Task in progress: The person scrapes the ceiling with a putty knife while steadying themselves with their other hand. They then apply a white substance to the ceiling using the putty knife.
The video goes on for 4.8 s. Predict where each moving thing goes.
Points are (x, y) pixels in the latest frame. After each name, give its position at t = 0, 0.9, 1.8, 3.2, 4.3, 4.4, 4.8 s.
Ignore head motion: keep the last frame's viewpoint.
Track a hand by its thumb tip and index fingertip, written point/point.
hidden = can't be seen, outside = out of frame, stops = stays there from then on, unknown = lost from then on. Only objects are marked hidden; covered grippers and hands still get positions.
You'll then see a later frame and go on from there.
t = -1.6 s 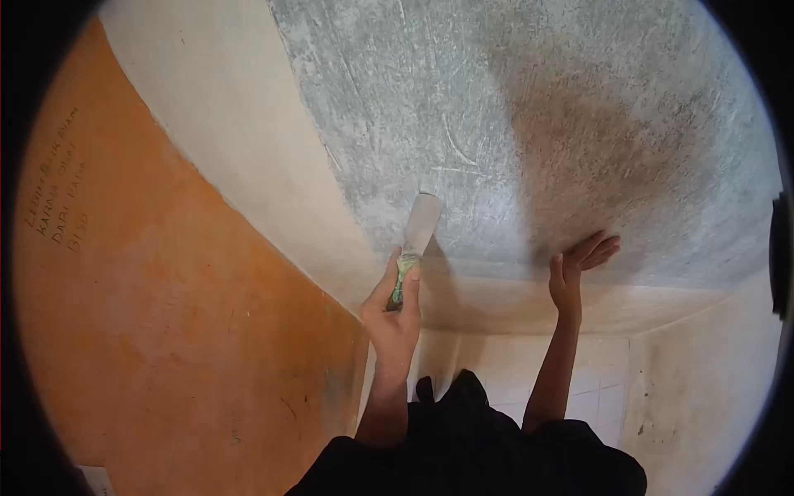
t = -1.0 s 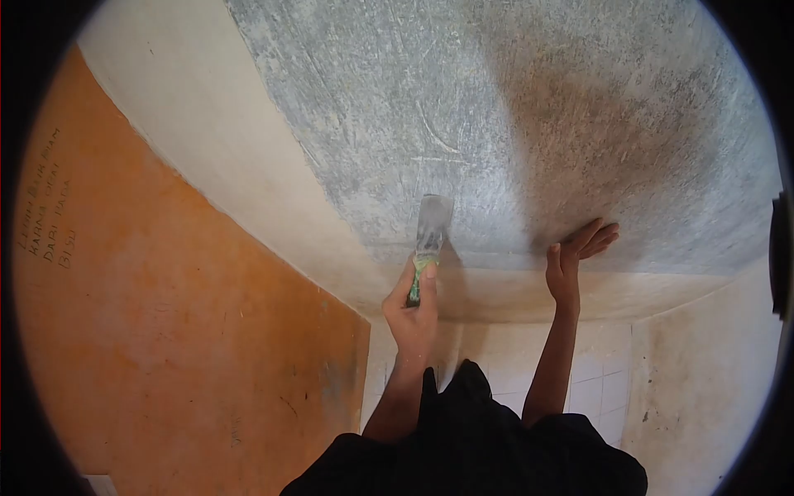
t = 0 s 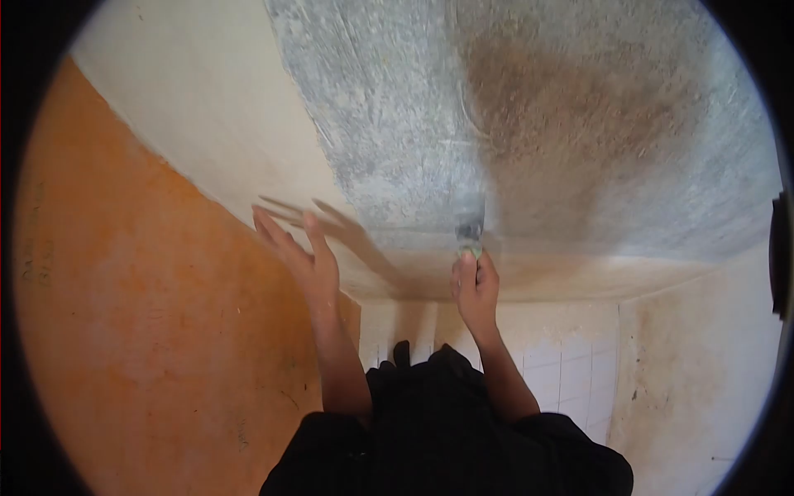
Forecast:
putty knife with green handle: (470, 238) (473, 238) (477, 243) (425, 241) (418, 240) (414, 229) (417, 241)
left hand: (310, 217)/(262, 207) (325, 205)/(273, 204) stops
right hand: (466, 259)/(455, 266) (474, 258)/(457, 276) (475, 260)/(463, 281) (421, 257)/(414, 280) (415, 254)/(410, 280) (411, 252)/(404, 277) (412, 260)/(405, 281)

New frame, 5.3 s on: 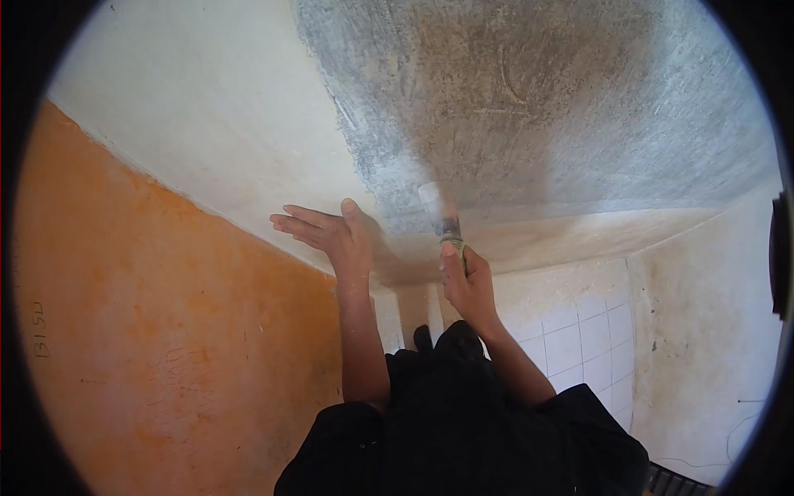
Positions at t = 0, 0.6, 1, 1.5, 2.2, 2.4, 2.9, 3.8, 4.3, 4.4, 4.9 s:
putty knife with green handle: (448, 227) (440, 223) (429, 213) (430, 211) (446, 213) (440, 211) (427, 218) (426, 214) (402, 222) (412, 226) (413, 225)
right hand: (449, 248)/(444, 270) (439, 244)/(435, 260) (430, 236)/(431, 257) (436, 232)/(431, 257) (442, 231)/(437, 254) (437, 232)/(433, 254) (427, 240)/(424, 259) (420, 242)/(418, 241) (402, 249)/(399, 247) (406, 246)/(403, 258) (406, 250)/(403, 250)

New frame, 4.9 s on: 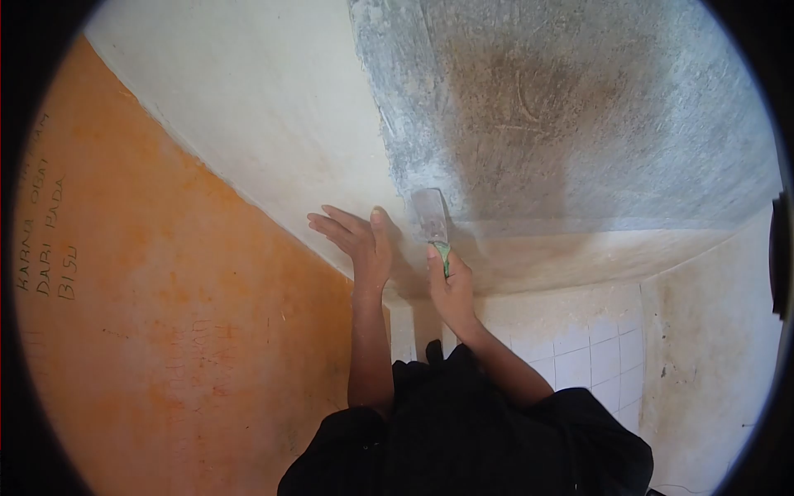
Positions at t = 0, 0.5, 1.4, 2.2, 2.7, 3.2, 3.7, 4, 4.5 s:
putty knife with green handle: (435, 232) (431, 233) (465, 238) (462, 224) (470, 228) (465, 225) (461, 220) (456, 216) (442, 208)
right hand: (427, 254)/(424, 254) (426, 257)/(421, 260) (460, 257)/(457, 273) (458, 246)/(451, 251) (467, 245)/(462, 262) (462, 244)/(463, 247) (459, 241)/(462, 242) (452, 239)/(456, 242) (439, 235)/(444, 235)

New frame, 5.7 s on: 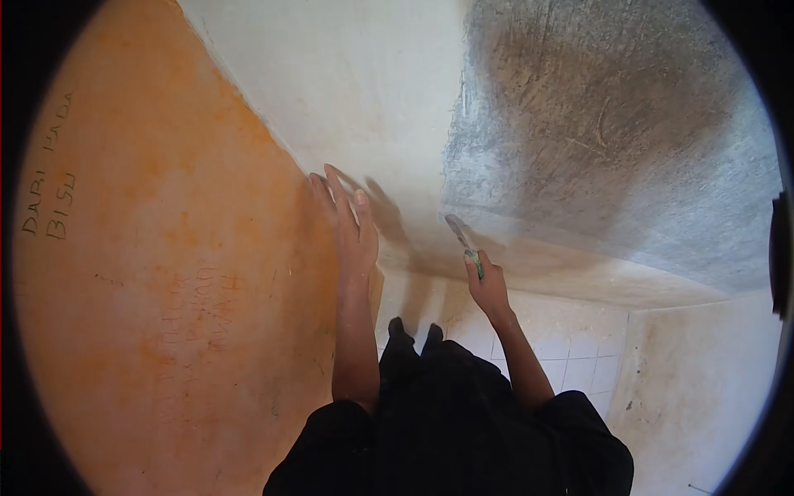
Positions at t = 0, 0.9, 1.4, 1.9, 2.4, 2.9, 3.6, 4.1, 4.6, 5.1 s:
putty knife with green handle: (468, 244) (464, 249) (463, 248) (454, 247) (453, 245) (457, 246) (461, 244) (448, 239) (459, 241) (447, 241)
right hand: (468, 261)/(473, 261) (463, 259)/(472, 263) (460, 260)/(469, 263) (452, 261)/(461, 264) (451, 257)/(461, 259) (456, 258)/(467, 261) (461, 257)/(473, 262) (452, 253)/(463, 252) (460, 254)/(473, 256) (451, 254)/(464, 255)

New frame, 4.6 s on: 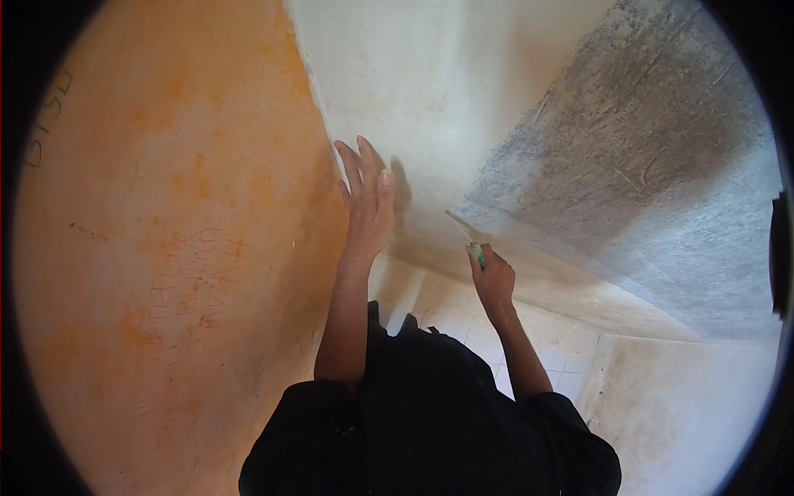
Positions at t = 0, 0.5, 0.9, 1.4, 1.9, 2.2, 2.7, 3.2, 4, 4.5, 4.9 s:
putty knife with green handle: (470, 238) (458, 236) (466, 237) (471, 246) (458, 236) (461, 239) (451, 236) (467, 245) (467, 238) (467, 242) (473, 242)
right hand: (469, 251)/(481, 255) (461, 250)/(473, 253) (464, 251)/(477, 253) (469, 257)/(478, 260) (451, 248)/(462, 252) (457, 253)/(466, 257) (447, 251)/(457, 256) (461, 254)/(469, 259) (465, 250)/(474, 254) (466, 255)/(475, 260) (470, 254)/(479, 260)

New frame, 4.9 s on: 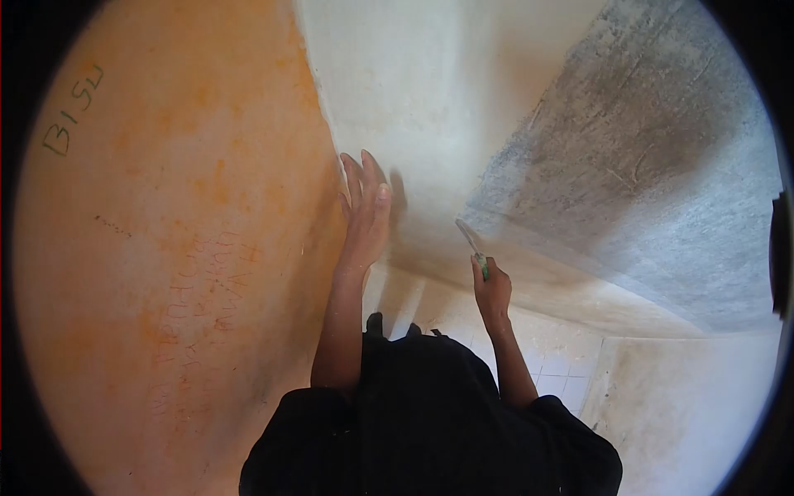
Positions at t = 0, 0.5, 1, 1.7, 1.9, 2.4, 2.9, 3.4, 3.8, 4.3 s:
putty knife with green handle: (475, 249) (475, 250) (471, 248) (462, 250) (471, 254) (468, 250) (467, 246) (461, 244) stops
right hand: (472, 261)/(481, 266) (472, 261)/(480, 267) (469, 260)/(477, 265) (470, 258)/(462, 273) (479, 260)/(473, 275) (477, 260)/(473, 276) (473, 257)/(472, 275) stops

